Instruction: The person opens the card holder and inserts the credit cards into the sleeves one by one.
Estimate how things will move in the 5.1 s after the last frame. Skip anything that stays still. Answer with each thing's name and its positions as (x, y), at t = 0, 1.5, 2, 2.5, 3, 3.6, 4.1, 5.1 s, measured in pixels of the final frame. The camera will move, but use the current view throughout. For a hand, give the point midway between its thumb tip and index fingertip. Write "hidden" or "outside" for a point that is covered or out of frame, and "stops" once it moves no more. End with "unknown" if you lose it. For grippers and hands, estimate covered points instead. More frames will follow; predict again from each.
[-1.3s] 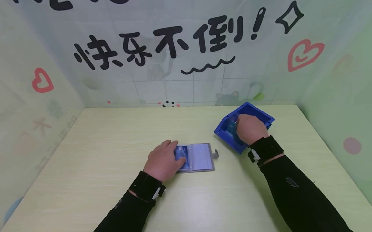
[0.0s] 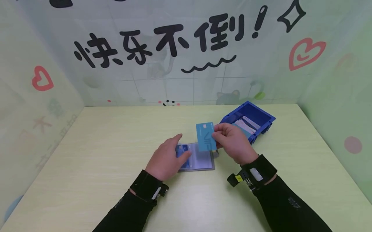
teal credit card: (206, 137) (185, 149) (185, 152) (186, 153) (187, 154) (191, 154) (194, 154) (198, 155)
left hand: (184, 142) (178, 143) (179, 145) (180, 146) (180, 148) (185, 151) (187, 155) (191, 157)
right hand: (210, 132) (200, 148) (201, 149) (201, 149) (201, 149) (202, 148) stops

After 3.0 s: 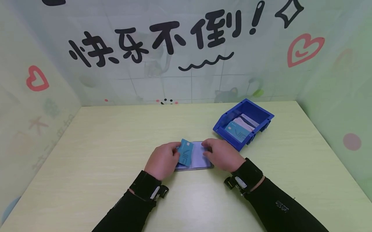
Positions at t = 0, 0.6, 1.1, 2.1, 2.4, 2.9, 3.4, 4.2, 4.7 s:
teal credit card: (185, 153) (190, 153) (193, 153) (196, 153) (197, 154) (197, 153) (196, 152) (195, 153) (199, 152)
left hand: (178, 147) (183, 150) (185, 154) (189, 156) (190, 157) (190, 157) (191, 158) (192, 156) (182, 152)

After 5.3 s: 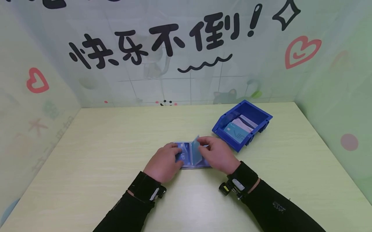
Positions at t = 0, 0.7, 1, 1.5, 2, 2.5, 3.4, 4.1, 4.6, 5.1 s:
teal credit card: (196, 151) (191, 151) (189, 150) (185, 153) stops
teal credit card: (235, 132) (235, 132) (235, 132) (235, 132) (235, 132) (232, 130) (230, 129) (229, 129) (231, 128) (235, 124)
right hand: (195, 142) (187, 148) (186, 150) (185, 158) (192, 150) (230, 125) (233, 128) (234, 125) (234, 123) (237, 121)

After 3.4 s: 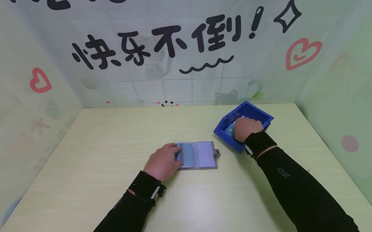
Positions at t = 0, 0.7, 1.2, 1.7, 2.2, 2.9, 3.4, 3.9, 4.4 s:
teal credit card: (231, 130) (230, 130) (232, 129) (236, 124) (219, 130) (201, 151) (200, 152) (198, 153) (195, 154)
right hand: (234, 129) (235, 126) (235, 124) (238, 122) (222, 124) (201, 143) (199, 146) (198, 148) (195, 154)

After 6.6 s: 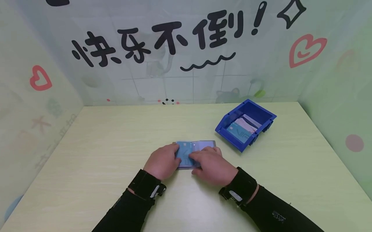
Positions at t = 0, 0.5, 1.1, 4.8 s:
right hand: (189, 163) (189, 161) (210, 136) unknown

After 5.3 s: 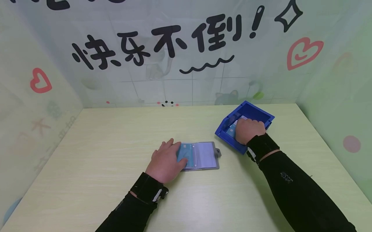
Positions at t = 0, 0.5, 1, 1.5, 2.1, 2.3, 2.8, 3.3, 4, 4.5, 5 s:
teal credit card: hidden (232, 131) (234, 129) (236, 124) (210, 137) (199, 146) (189, 153) (190, 155) (194, 154) (198, 154) (202, 154)

